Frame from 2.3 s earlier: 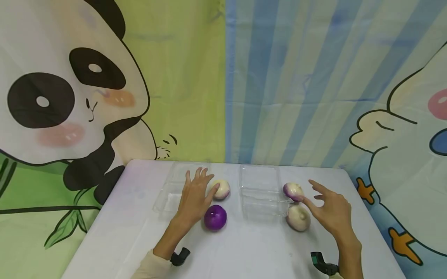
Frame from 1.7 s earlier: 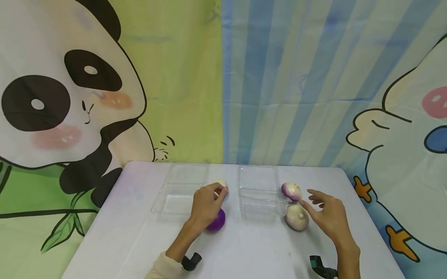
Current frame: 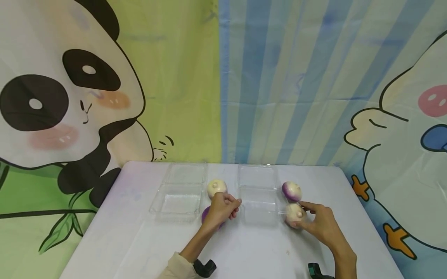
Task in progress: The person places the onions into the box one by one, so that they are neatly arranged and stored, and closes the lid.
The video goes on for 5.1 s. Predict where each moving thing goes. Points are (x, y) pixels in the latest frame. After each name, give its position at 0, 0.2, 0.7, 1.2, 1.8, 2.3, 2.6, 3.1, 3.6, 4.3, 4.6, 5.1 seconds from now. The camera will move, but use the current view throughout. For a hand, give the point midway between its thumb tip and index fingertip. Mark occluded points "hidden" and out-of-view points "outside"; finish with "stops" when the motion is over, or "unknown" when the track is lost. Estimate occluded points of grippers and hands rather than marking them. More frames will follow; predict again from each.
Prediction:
white and purple onion: (295, 215) (295, 216) (296, 215) (296, 215) (296, 215) (296, 214) (296, 214) (297, 214) (298, 214) (300, 213) (302, 214) (305, 214)
left hand: (239, 205) (239, 208) (239, 211) stops
right hand: (294, 215) (294, 216) (294, 216) (295, 215) (295, 215) (295, 215) (295, 216) (295, 216) (296, 215) (300, 214) (303, 215) (306, 215)

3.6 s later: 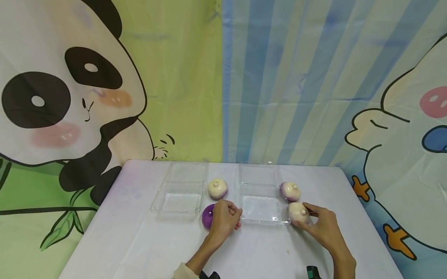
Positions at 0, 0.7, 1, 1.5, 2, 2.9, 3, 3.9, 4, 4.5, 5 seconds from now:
white and purple onion: (298, 214) (301, 213) (303, 214) (305, 213) (304, 212) (300, 210) (299, 210) (296, 207) (296, 207) (293, 206) (289, 205)
right hand: (296, 215) (300, 214) (303, 215) (306, 215) (305, 214) (300, 211) (299, 211) (297, 208) (296, 208) (294, 207) (289, 206)

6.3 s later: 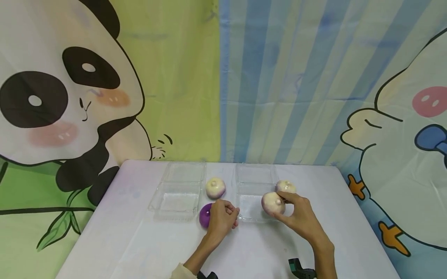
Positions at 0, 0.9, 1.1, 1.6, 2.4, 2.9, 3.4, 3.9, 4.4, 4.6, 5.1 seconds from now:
white and purple onion: (273, 204) (264, 206) (263, 206) (260, 205) (253, 205) (251, 205) stops
right hand: (273, 205) (264, 207) (261, 207) (259, 206) (253, 207) (250, 206) (248, 206) (247, 207) (248, 206) (249, 205) (252, 204)

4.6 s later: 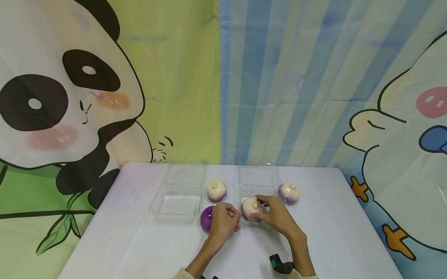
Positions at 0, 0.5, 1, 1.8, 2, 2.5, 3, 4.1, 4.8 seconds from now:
right hand: (251, 208) (254, 207) (260, 204) (272, 197) (277, 195) (286, 191) (291, 190) stops

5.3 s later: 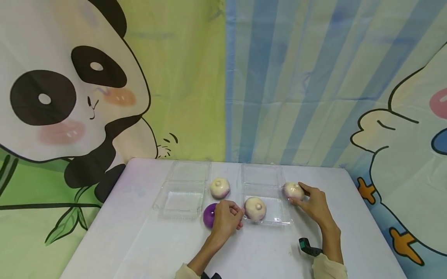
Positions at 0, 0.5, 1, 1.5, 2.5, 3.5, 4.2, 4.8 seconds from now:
white and purple onion: (293, 192) (293, 192) (294, 193) (295, 192) (297, 191) (292, 190) (285, 196) (282, 199)

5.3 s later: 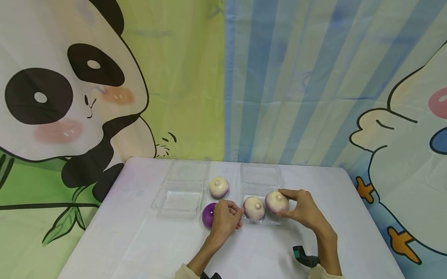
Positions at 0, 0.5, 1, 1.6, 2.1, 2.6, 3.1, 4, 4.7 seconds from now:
right hand: (277, 204) (274, 205) (274, 206) (272, 208) (270, 211) (273, 208) (278, 191) (287, 181) (289, 177)

